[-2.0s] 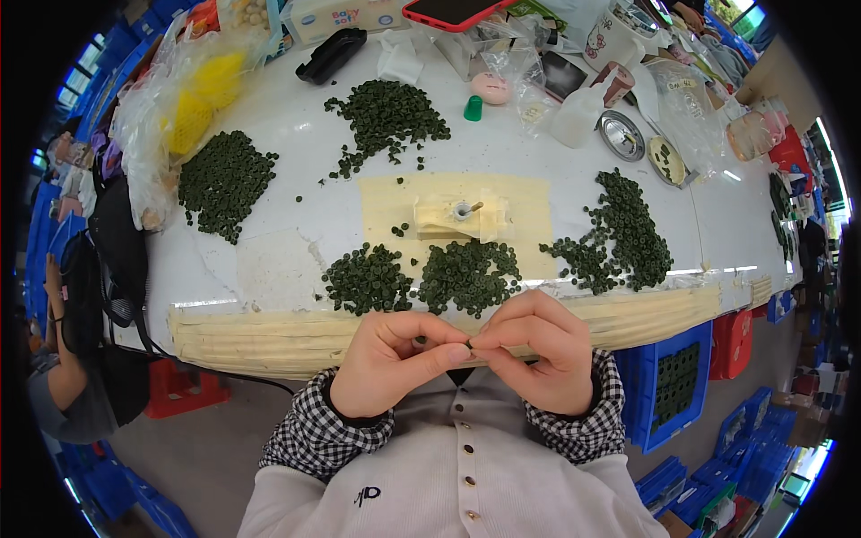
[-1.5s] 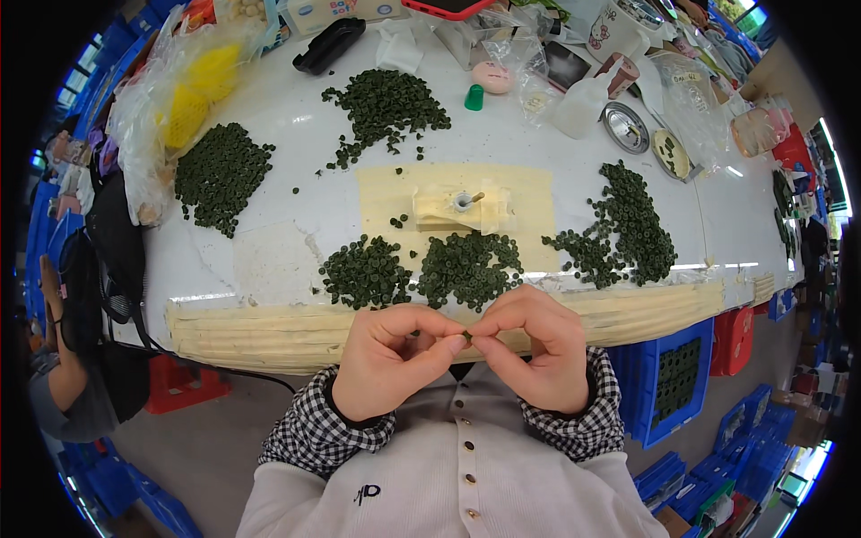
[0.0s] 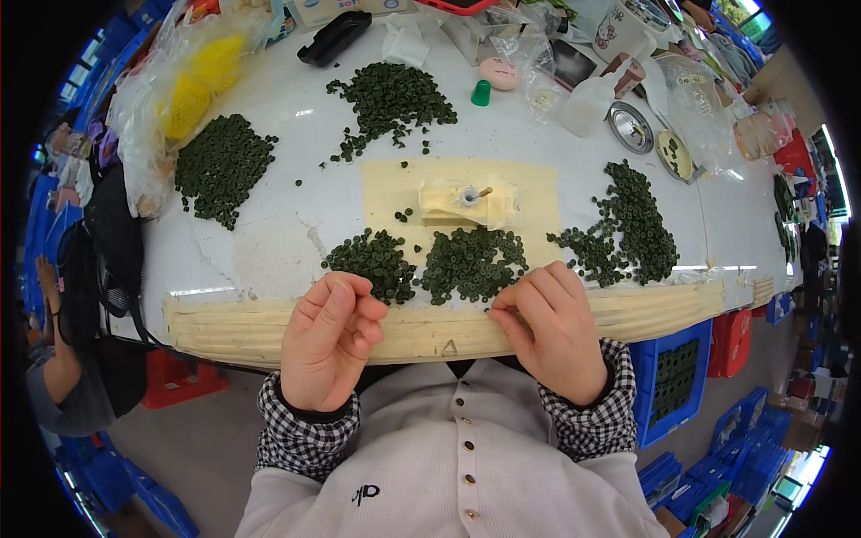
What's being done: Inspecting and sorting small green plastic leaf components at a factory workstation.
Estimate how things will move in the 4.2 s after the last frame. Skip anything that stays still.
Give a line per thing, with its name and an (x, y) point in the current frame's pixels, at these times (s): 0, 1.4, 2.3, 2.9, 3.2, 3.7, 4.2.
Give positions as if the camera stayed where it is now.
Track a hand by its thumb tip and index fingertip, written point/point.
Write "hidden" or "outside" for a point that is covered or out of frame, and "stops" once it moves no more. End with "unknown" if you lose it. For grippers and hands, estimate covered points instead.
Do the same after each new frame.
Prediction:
small green plastic leaf piece: (487, 311) hidden (462, 321) (466, 341) (468, 351) (464, 334) (465, 338)
left hand: (331, 295)/(360, 283) (419, 297)/(450, 306) (436, 326)/(453, 310) (435, 328)/(450, 319) (447, 342)/(461, 332) stops
right hand: (502, 315)/(510, 307) (488, 325)/(488, 307) (471, 327)/(480, 317) (470, 340)/(469, 332) (478, 354)/(477, 340) (473, 341)/(482, 331) (471, 343)/(484, 334)

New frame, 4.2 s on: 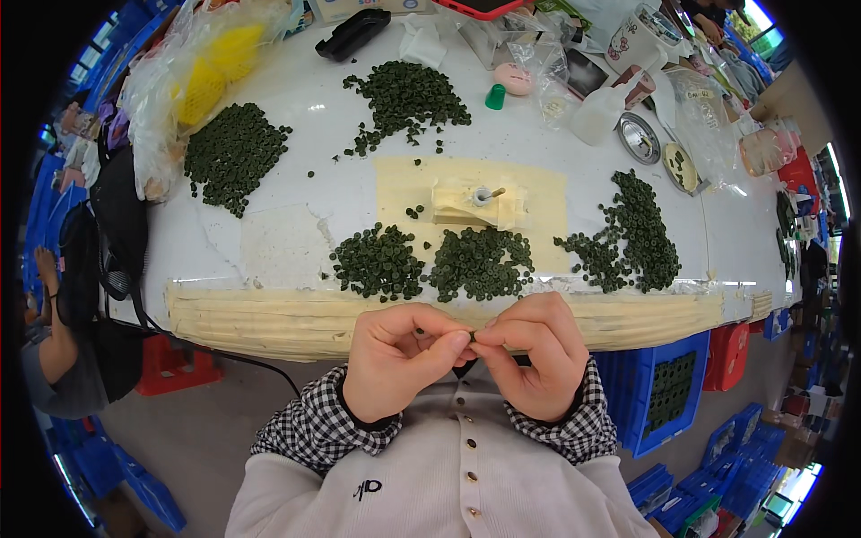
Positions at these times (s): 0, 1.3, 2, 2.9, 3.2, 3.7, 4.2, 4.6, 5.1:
left hand: (457, 340)/(466, 334) (444, 354)/(457, 340) (355, 280)/(348, 272) (393, 295)/(432, 307) (412, 290)/(444, 271) (432, 303)/(452, 297) (409, 297)/(428, 296) (426, 305)/(444, 303) (437, 321)/(454, 319)
right hand: (477, 341)/(491, 332) (476, 350)/(473, 337) (489, 306)/(497, 299) (474, 307)/(486, 300) (478, 307)/(486, 300) (493, 298)/(504, 286) (491, 335)/(496, 326) (494, 313)/(499, 306) (491, 319)/(491, 308)

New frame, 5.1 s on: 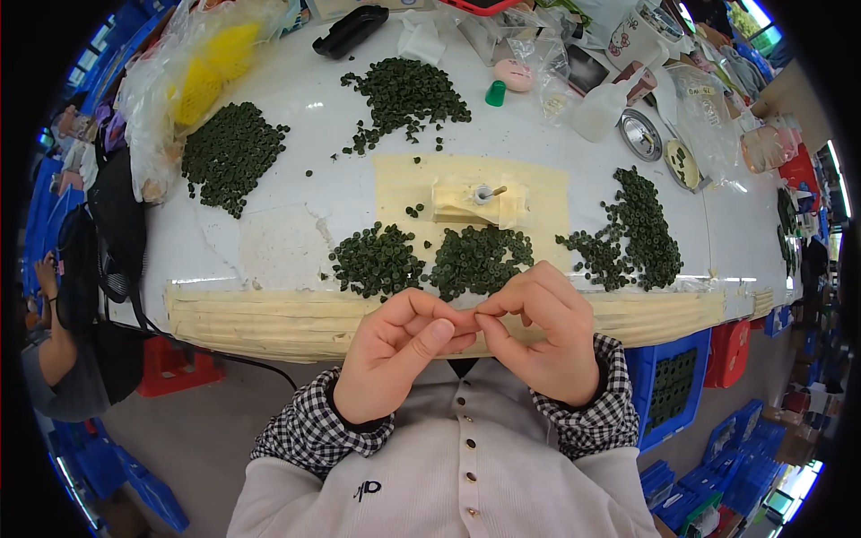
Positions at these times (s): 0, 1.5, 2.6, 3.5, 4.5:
small green plastic leaf piece: hidden (492, 298) (460, 321) (472, 372) (468, 338)
left hand: (439, 322)/(456, 319) (430, 315)/(456, 314) (447, 336)/(447, 319) (458, 371)/(464, 358) (454, 350)/(466, 335)
right hand: (493, 319)/(494, 308) (496, 307)/(494, 291) (475, 327)/(474, 312) (480, 371)/(481, 358) (480, 341)/(482, 330)

